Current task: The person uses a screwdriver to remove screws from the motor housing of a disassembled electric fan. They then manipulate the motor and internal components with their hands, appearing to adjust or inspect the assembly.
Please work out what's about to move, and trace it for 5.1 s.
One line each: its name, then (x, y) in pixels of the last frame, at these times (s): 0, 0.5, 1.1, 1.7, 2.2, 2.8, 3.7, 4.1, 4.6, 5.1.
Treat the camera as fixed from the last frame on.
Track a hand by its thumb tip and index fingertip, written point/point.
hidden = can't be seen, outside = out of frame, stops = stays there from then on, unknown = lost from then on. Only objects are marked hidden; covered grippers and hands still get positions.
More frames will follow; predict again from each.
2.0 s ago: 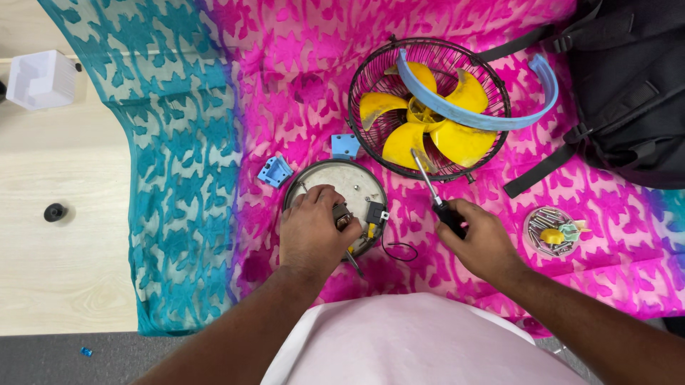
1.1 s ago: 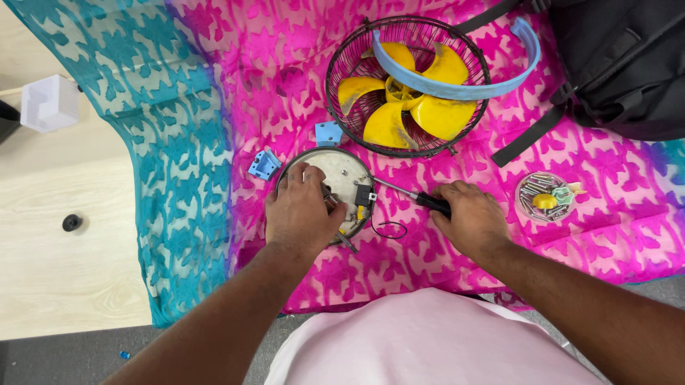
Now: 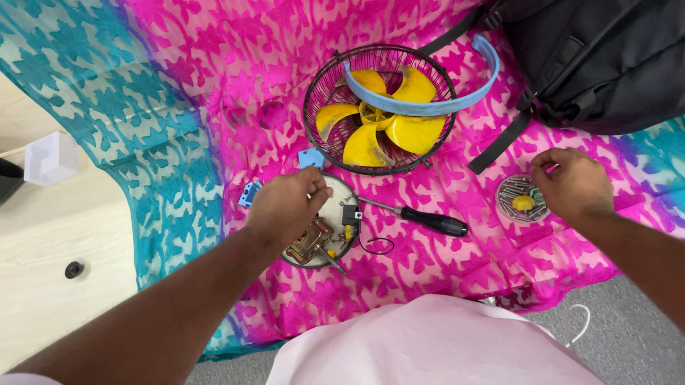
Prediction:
thin metal screw: hidden hidden hidden (329, 175) (329, 189) (323, 192) (315, 196) hidden hidden hidden
thin silver screw: hidden hidden hidden hidden (351, 199) (330, 185) (326, 203) (342, 218) (334, 233) (332, 226)
left hand: (329, 194)/(319, 191) (309, 185)/(300, 189) (316, 183)/(312, 188) (341, 175)/(341, 171) (320, 179)/(322, 176) (320, 203)/(319, 191) (313, 199)/(318, 195) (292, 202)/(292, 199) (309, 217)/(308, 213) (314, 215)/(313, 211)
right hand: (532, 173)/(536, 169) (540, 183)/(530, 174) (547, 188)/(525, 174) (519, 163)/(520, 155) (357, 193)/(348, 188) (339, 179)/(330, 178) (330, 197)/(325, 194) (348, 224)/(347, 222) (344, 240)/(341, 234) (339, 235)/(339, 224)

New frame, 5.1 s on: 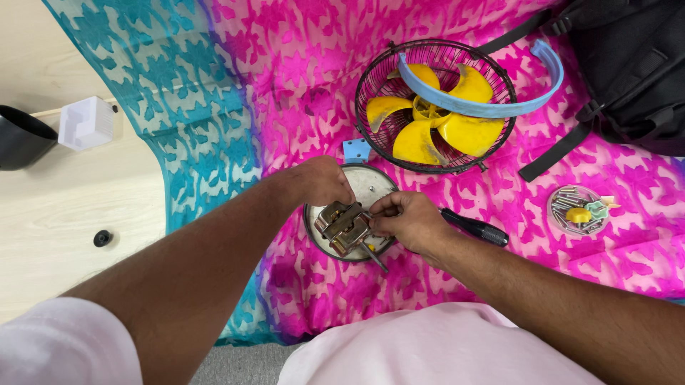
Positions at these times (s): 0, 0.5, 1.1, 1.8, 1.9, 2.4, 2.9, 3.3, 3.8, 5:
metal fan motor with shaft: (345, 228) (346, 228) (349, 225) (361, 219) (362, 217) stops
left hand: (347, 203)/(345, 200) (353, 203)/(340, 200) (358, 235)/(349, 204) (373, 239)/(349, 198) (375, 236)/(347, 197) (376, 226)/(346, 195) (377, 228)/(349, 200) (381, 228)/(349, 200) (380, 229)/(346, 199) (376, 233)/(347, 195)
right hand: (373, 225)/(373, 215) (375, 226)/(370, 213) (373, 219)/(376, 220) (376, 217)/(379, 219) (377, 214)/(379, 217) (389, 215)/(375, 204) (393, 223)/(376, 209) (392, 230)/(376, 207) (391, 231)/(374, 207) (453, 219)/(462, 158)

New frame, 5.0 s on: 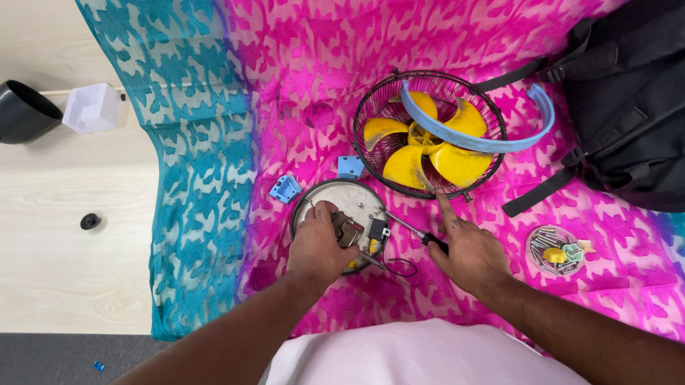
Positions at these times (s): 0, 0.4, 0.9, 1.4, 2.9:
black-handled screwdriver: (426, 237) (427, 238) (428, 226) (409, 233) (409, 225)
right hand: (430, 246)/(445, 188) (439, 261)/(444, 190) (436, 247)/(443, 195) (424, 253)/(411, 219) (428, 245)/(429, 223)

